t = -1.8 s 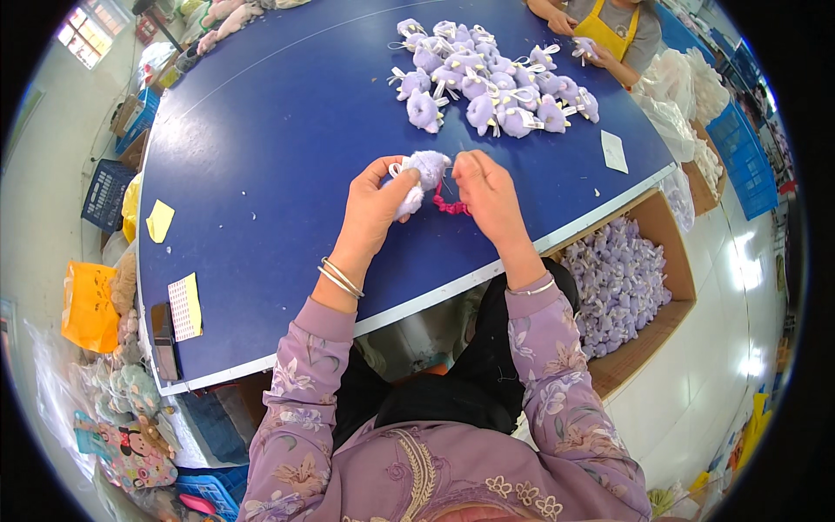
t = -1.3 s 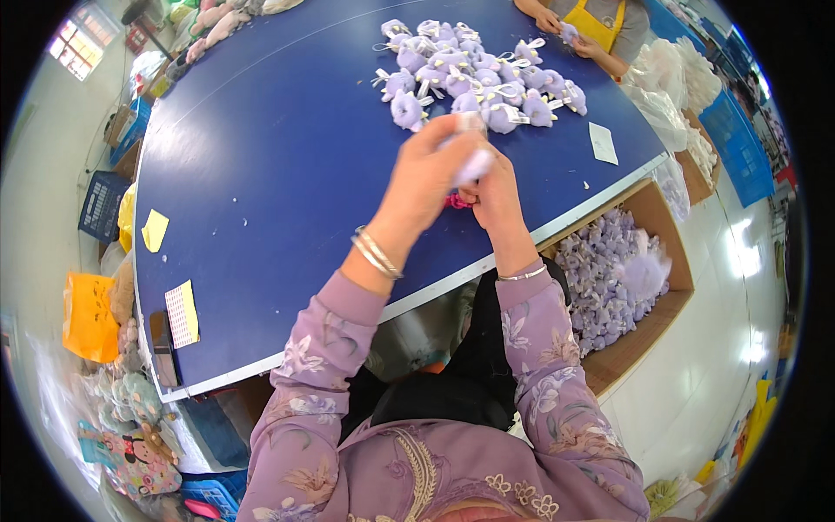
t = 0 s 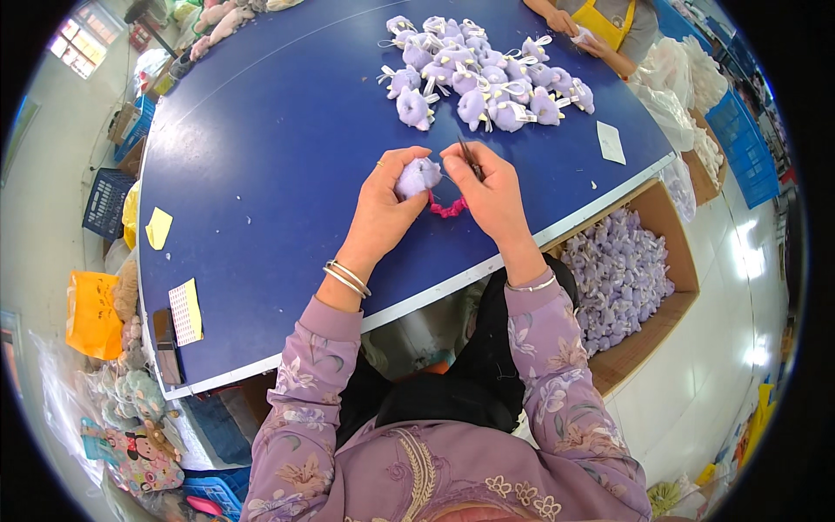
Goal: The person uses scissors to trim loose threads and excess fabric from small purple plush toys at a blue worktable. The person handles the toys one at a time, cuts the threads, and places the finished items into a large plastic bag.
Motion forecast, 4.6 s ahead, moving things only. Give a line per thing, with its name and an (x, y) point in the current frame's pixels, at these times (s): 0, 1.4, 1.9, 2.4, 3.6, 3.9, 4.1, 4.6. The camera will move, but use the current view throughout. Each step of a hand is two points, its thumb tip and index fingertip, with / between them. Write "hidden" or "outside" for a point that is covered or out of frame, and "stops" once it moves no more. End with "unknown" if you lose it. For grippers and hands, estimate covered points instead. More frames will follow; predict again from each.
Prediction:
thread snips with pink cord: (470, 161) (424, 173) (440, 167) (454, 161) (446, 164) (469, 156) (560, 148) (434, 172)
small purple plush toy: (417, 177) (411, 177) (552, 142) hidden hidden hidden hidden hidden
small purple plush toy: (414, 108) (414, 108) (414, 108) (420, 109) (410, 182) (418, 174) (659, 123) hidden
small purple plush toy: (404, 82) (404, 82) (404, 82) hidden (384, 222) (382, 217) (370, 197) (384, 193)
left hand: (423, 191)/(425, 156) (417, 186)/(418, 155) (525, 189)/(509, 113) (436, 105)/(413, 65) (396, 185)/(408, 170) (387, 174)/(400, 162) (366, 156)/(388, 154) (369, 157)/(403, 154)
right hand: (451, 159)/(449, 164) (424, 180)/(437, 194) (461, 155)/(446, 156) (440, 161)/(455, 174) (422, 178)/(423, 175) (458, 156)/(454, 155) (551, 128)/(525, 131) (411, 179)/(408, 177)

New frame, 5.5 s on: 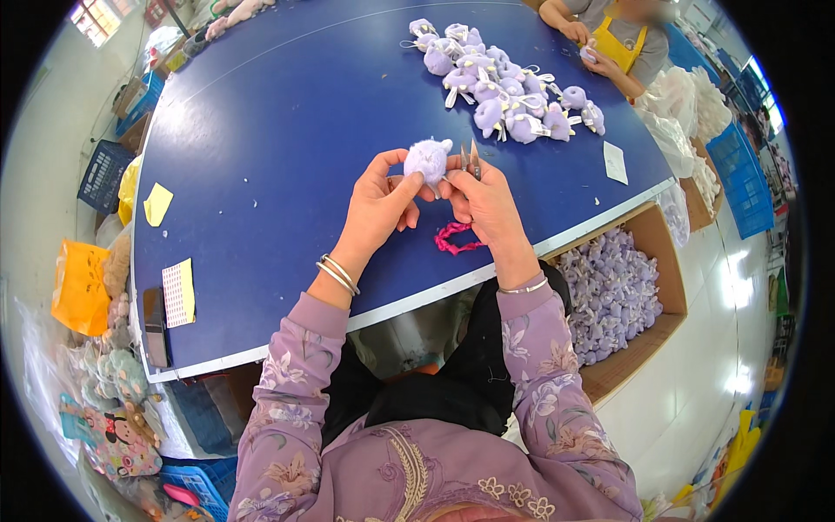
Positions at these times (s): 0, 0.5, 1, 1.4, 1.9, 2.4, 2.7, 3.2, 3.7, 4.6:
thread snips with pink cord: (471, 163) (554, 156) (573, 154) (514, 146) (423, 187) (575, 165) (444, 177) (452, 173) (474, 165) (455, 176)
small purple plush toy: (427, 162) (690, 262) hidden hidden hidden hidden hidden hidden hidden hidden
small purple plush toy: (524, 127) (524, 127) (527, 127) (453, 143) (400, 192) (629, 141) hidden hidden hidden hidden
small purple plush toy: hidden hidden hidden (428, 152) (364, 180) (373, 160) (397, 171) (402, 176) (406, 181) (408, 186)
small purple plush toy: hidden hidden hidden (410, 135) (329, 174) (340, 158) (369, 164) (370, 166) (368, 170) (370, 174)
small purple plush toy: (489, 115) (489, 115) (445, 151) (406, 186) (350, 229) (363, 209) (382, 217) (386, 224) (385, 227) (388, 231)
left hand: (417, 172)/(413, 160) (449, 154)/(443, 134) (521, 144)/(518, 115) (423, 137)/(433, 137) (299, 156)/(365, 148) (316, 145)/(369, 143) (348, 147)/(394, 155) (386, 162)/(409, 168) (390, 173)/(401, 172) (393, 180)/(401, 177)
right hand: (456, 170)/(447, 164) (554, 137)/(539, 138) (561, 141)/(548, 139) (501, 141)/(488, 152) (397, 212)/(398, 178) (601, 170)/(546, 117) (409, 190)/(415, 179) (422, 177)/(424, 184) (443, 166)/(442, 179) (428, 178)/(432, 183)

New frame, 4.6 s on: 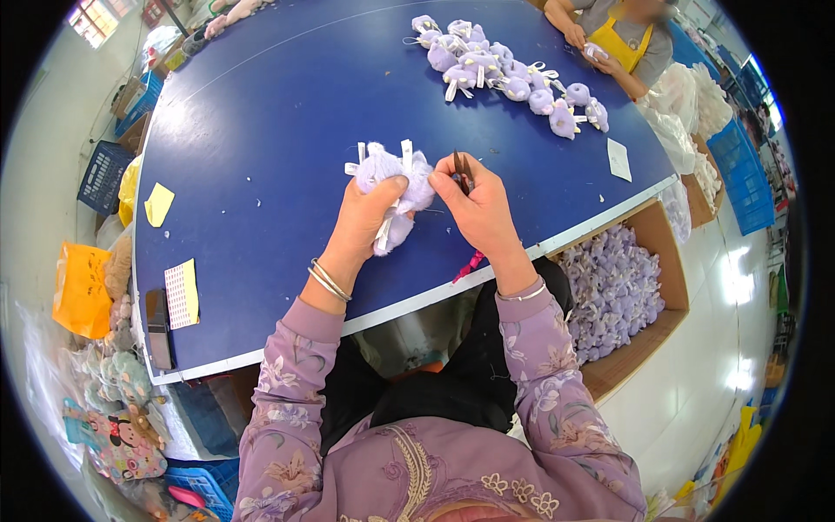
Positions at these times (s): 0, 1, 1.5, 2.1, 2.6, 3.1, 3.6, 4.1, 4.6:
thread snips with pink cord: (463, 175) (438, 181) (442, 186) (458, 178) (513, 155) (474, 154) (475, 161) (476, 171) (484, 167)
small purple plush toy: (415, 184) (416, 182) (419, 183) (435, 176) (422, 161) (410, 165) (646, 228) hidden hidden
small purple plush toy: (377, 172) (377, 174) (379, 175) (390, 181) (381, 172) (455, 150) (557, 127) (438, 170) (442, 167)
small purple plush toy: (395, 230) (397, 229) (398, 231) (401, 230) (390, 226) (437, 217) (501, 205) (418, 227) (417, 214)
left hand: (401, 178)/(409, 175) (402, 182)/(407, 176) (401, 182)/(407, 178) (414, 192)/(411, 174) (406, 177)/(405, 184) (412, 176)/(407, 148) (570, 173)/(567, 114) (419, 151)/(444, 179) (418, 158)/(434, 146)
right hand: (436, 177)/(440, 181) (434, 188)/(445, 198) (442, 185)/(449, 208) (435, 185)/(434, 175) (498, 145)/(486, 155) (454, 154)/(456, 160) (503, 149)/(495, 142) (447, 180)/(451, 155) (456, 182)/(452, 154)

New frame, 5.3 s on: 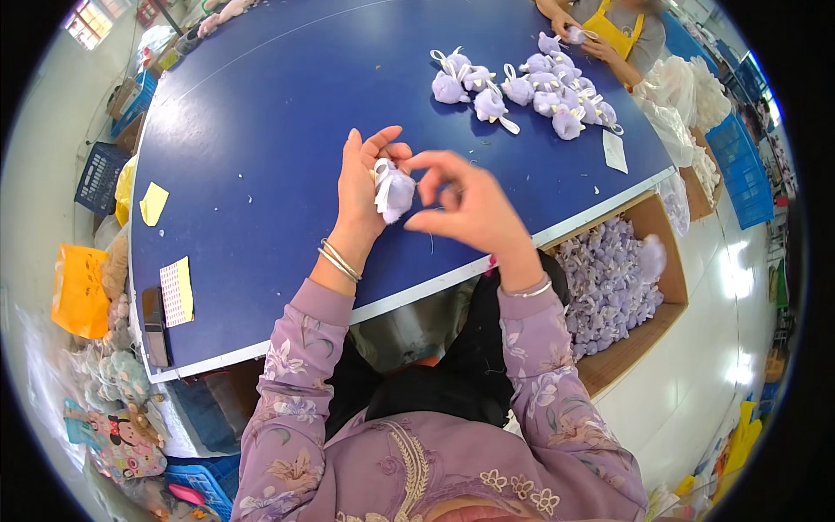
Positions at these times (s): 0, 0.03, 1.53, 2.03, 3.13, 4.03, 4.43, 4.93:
thread snips with pink cord: hidden hidden (487, 153) (488, 157) (450, 164) (480, 163) (470, 164) (458, 165)
small purple plush toy: (394, 192) (394, 192) (636, 206) hidden hidden hidden hidden hidden
small purple plush toy: (489, 106) (489, 106) (489, 106) (486, 107) (419, 163) (437, 166) (507, 147) hidden
small purple plush toy: (476, 78) (476, 78) (476, 78) hidden (393, 151) (390, 162) (389, 162) (413, 175)
small purple plush toy: (457, 65) (457, 65) (457, 65) hidden (371, 172) (352, 176) (347, 172) (373, 178)
small purple plush toy: (447, 89) (447, 89) hidden hidden (390, 216) (377, 223) (370, 225) (388, 233)
left hand: (353, 132)/(397, 130) (353, 132)/(397, 131) (503, 78)/(485, 32) (489, 125)/(483, 91) (398, 184)/(389, 140) (369, 186)/(390, 143) (353, 176)/(394, 140) (394, 183)/(415, 152)
right hand: (417, 224)/(415, 174) (410, 222)/(410, 175) (475, 154)/(465, 163) (473, 154)/(468, 163) (425, 172)/(429, 155) (448, 171)/(460, 154) (522, 159)/(518, 133) (429, 167)/(431, 161)

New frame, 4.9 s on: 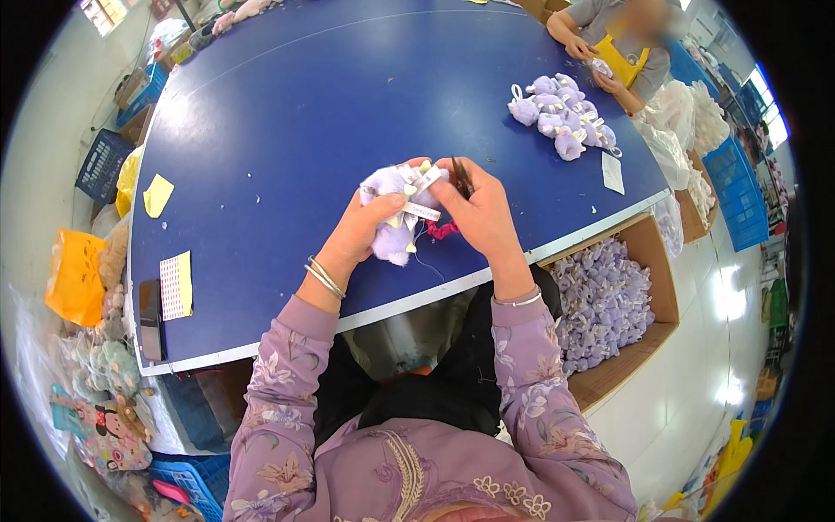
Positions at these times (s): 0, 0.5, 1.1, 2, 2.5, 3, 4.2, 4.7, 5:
thread snips with pink cord: (462, 179) (499, 164) (448, 192) (437, 197) (431, 200) (472, 173) (486, 160) (454, 163) (466, 162)
small purple plush toy: (417, 187) (446, 178) hidden hidden hidden hidden hidden hidden hidden
small purple plush toy: (382, 187) (368, 171) (399, 183) (746, 233) hidden hidden hidden hidden hidden
small purple plush toy: (394, 240) (386, 220) (397, 228) (395, 222) (398, 219) (414, 201) (458, 168) (422, 161) (429, 177)
left hand: (402, 193)/(421, 164) (383, 167)/(394, 167) (379, 161)/(408, 170) (369, 152)/(409, 159) (370, 156)/(408, 154) (409, 178)/(428, 182) (427, 190)/(432, 172) (421, 184)/(417, 164) (413, 184)/(414, 191)
right hand: (435, 180)/(437, 174) (480, 158)/(469, 164) (418, 202)/(425, 193) (554, 161)/(525, 150) (408, 205)/(412, 203) (449, 174)/(444, 190) (467, 163)/(462, 165) (442, 173)/(433, 181) (445, 159)/(439, 167)

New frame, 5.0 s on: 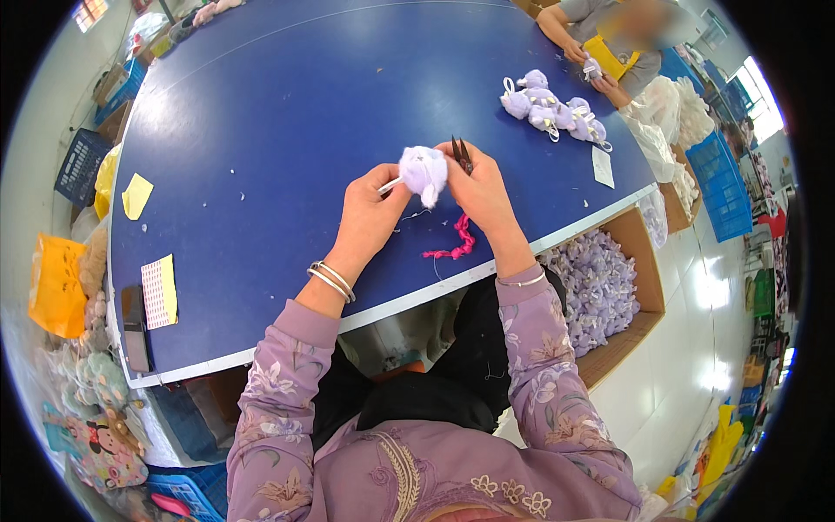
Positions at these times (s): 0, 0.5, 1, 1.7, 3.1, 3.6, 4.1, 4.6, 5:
thread snips with pink cord: (462, 157) (448, 173) (450, 163) (453, 150) (469, 162) (481, 150) (431, 170) (429, 174) hidden
small purple plush toy: (423, 171) (427, 188) (654, 288) hidden hidden hidden hidden hidden hidden
pair of small purple plush toys: (517, 103) (517, 103) (526, 106) (405, 157) (403, 169) (398, 166) (398, 166) (400, 167) (409, 171)
left hand: (407, 179)/(407, 185) (398, 169)/(400, 173) (390, 164)/(400, 167) (401, 160)/(398, 140) (417, 188)/(399, 176) (410, 181)/(391, 173) (414, 185)/(395, 175) (415, 184)/(397, 174) (420, 189)/(402, 176)
right hand: (441, 153)/(433, 161) (426, 188)/(426, 178) (529, 100)/(544, 96) (430, 165)/(428, 158) (437, 164)/(438, 157) (459, 145)/(457, 159) (422, 176)/(434, 175) (425, 181)/(437, 181) (448, 150)/(440, 162)

